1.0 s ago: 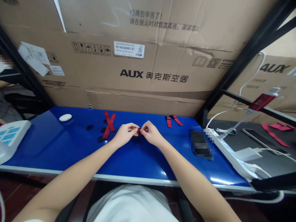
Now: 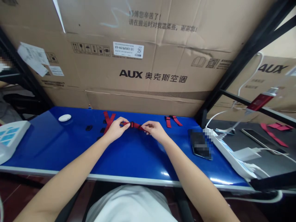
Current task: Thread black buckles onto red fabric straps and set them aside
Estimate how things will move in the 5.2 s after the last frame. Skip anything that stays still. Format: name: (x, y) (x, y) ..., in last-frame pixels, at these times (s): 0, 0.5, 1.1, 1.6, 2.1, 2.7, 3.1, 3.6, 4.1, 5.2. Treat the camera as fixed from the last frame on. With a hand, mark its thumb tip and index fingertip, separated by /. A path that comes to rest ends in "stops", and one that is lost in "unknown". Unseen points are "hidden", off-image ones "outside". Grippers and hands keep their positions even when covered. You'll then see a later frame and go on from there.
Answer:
red fabric strap: (136, 126) (135, 129) (136, 130) (137, 133) (135, 130) (136, 128) (139, 127) (140, 130) (141, 129) (138, 126)
black plastic buckle: (132, 125) (138, 130) (139, 131) (140, 134) (138, 130) (140, 128) (145, 127) (148, 130) (142, 124) (138, 120)
left hand: (131, 124)/(129, 124) (138, 128)/(137, 126) (139, 130)/(139, 128) (140, 134)/(141, 132) (140, 134)/(139, 128) (138, 132)/(137, 127) (137, 130)/(134, 125) (135, 129)/(134, 127) (139, 137)/(141, 136) (135, 132)/(134, 124)
right hand: (143, 127)/(142, 127) (138, 130)/(139, 133) (139, 132)/(140, 135) (141, 134)/(141, 136) (139, 130)/(142, 131) (137, 133)/(137, 127) (140, 132)/(139, 125) (140, 134)/(139, 128) (143, 131)/(141, 123) unknown

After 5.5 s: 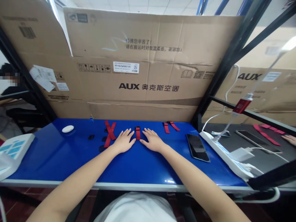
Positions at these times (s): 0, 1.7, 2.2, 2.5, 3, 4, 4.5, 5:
red fabric strap: (138, 133) (162, 128) stops
red fabric strap: (110, 130) hidden (142, 132) (146, 137) (153, 140) (151, 139) (152, 139) (144, 137)
black plastic buckle: (138, 128) (161, 124) stops
black plastic buckle: (102, 148) (102, 148) (102, 148) (102, 148) (102, 148) (132, 136) (137, 136) (139, 137)
right hand: (140, 140)/(142, 131) (159, 135)/(162, 134) (145, 140)/(141, 134) (150, 140)/(149, 140) (144, 140)/(143, 134) (142, 139)/(142, 140) (144, 136)/(144, 138) (142, 136)/(141, 135)

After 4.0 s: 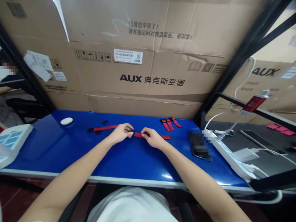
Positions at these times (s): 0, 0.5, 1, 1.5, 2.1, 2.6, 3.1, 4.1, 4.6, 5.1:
red fabric strap: (152, 136) (153, 135) (143, 133) (143, 134) (140, 133) (140, 128) (139, 129) (144, 136) (140, 131) (140, 129)
black plastic buckle: (131, 131) (137, 132) (139, 133) (139, 134) (139, 132) (131, 127) (133, 127) (142, 136) (143, 132) (141, 129)
left hand: (133, 134)/(133, 131) (137, 131)/(138, 128) (139, 134)/(140, 130) (139, 134)/(140, 131) (140, 133)/(140, 130) (132, 128)/(132, 125) (133, 125)/(130, 125) (143, 134)/(143, 131) (142, 135)/(142, 129) (142, 133)/(140, 126)
right hand: (142, 134)/(142, 136) (144, 132)/(144, 134) (142, 132)/(141, 131) (144, 134)/(147, 135) (141, 133)/(143, 130) (149, 130)/(149, 132) (145, 131)/(144, 127) (144, 137)/(145, 140) (144, 132)/(144, 134) (142, 133)/(143, 126)

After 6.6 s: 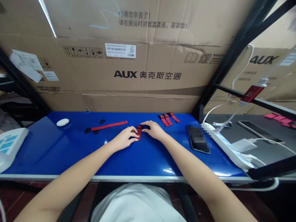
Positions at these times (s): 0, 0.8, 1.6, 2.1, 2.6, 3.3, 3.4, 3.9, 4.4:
red fabric strap: (139, 132) (135, 135) (136, 136) (141, 131) (143, 129) (146, 130) (146, 130) (148, 131) (142, 130)
black plastic buckle: (139, 126) (137, 133) (137, 136) (135, 135) (129, 134) (127, 138) stops
black plastic buckle: (87, 131) (87, 131) (87, 131) (87, 131) (87, 131) (87, 130) (87, 130) (88, 130) (108, 121)
left hand: (139, 140)/(141, 139) (140, 141)/(141, 132) (139, 140)/(139, 134) (137, 141)/(136, 135) (131, 139)/(130, 134) (112, 124)/(110, 124) (95, 124)/(96, 123) (91, 134)/(90, 129) (113, 121)/(111, 119)
right hand: (143, 131)/(139, 125) (138, 138)/(140, 132) (138, 136)/(144, 136) (147, 128)/(149, 131) (156, 119)/(156, 121) (163, 121)/(159, 119) (157, 123)/(154, 121) (143, 132)/(142, 130) (139, 128)/(141, 130)

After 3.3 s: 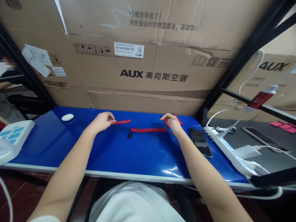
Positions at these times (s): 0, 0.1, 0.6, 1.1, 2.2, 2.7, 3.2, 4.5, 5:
red fabric strap: (149, 130) (149, 130) (150, 131) (145, 130) (142, 132) (139, 131) (149, 126) (138, 129) (141, 132)
black plastic buckle: (130, 136) (130, 136) (130, 136) (130, 136) hidden hidden (129, 134) (136, 129) (139, 131)
black plastic buckle: (92, 126) (92, 126) (92, 126) (113, 118) (138, 130) (140, 130) hidden hidden hidden
left hand: (116, 122)/(114, 122) (99, 121)/(101, 120) (94, 130)/(94, 125) (118, 119)/(115, 117) (139, 131)/(141, 124) (140, 132)/(138, 127) (132, 140)/(130, 133) (141, 132)/(140, 124) (139, 132)/(141, 128)
right hand: (167, 122)/(162, 120) (161, 124)/(157, 122) (145, 132)/(145, 129) (142, 128)/(145, 130) (143, 131)/(145, 132) (140, 134)/(140, 132) (148, 123)/(149, 124) (139, 130)/(139, 128) (141, 132)/(145, 134)

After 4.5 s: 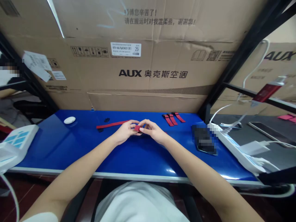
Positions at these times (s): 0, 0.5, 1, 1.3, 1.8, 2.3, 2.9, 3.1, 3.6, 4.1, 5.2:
red fabric strap: (139, 128) (142, 131) (142, 128) (145, 128) (140, 126) (142, 130) (145, 134) (147, 137) (139, 128) (141, 127) (141, 131)
black plastic buckle: (137, 128) (140, 130) (141, 128) (143, 135) (136, 126) (140, 131) (144, 134) (145, 136) (143, 128) (145, 127) (142, 125)
black plastic buckle: hidden hidden hidden (145, 129) (145, 126) hidden hidden hidden (135, 128) (141, 127) (142, 128)
left hand: (142, 131)/(140, 124) (140, 131)/(141, 127) (142, 128)/(142, 126) (142, 135)/(142, 133) (135, 125)/(133, 127) (141, 127)/(137, 126) (144, 134)/(143, 132) (145, 135)/(146, 133) (144, 134)/(144, 126) (144, 132)/(140, 125) (142, 140)/(143, 136)
right hand: (140, 130)/(139, 127) (142, 131)/(146, 133) (140, 131)/(144, 127) (150, 128)/(146, 123) (147, 127)/(146, 124) (144, 129)/(146, 131) (146, 135)/(148, 138) (148, 138)/(148, 140) (144, 130)/(145, 129) (144, 131)/(140, 124) (147, 129)/(144, 122)

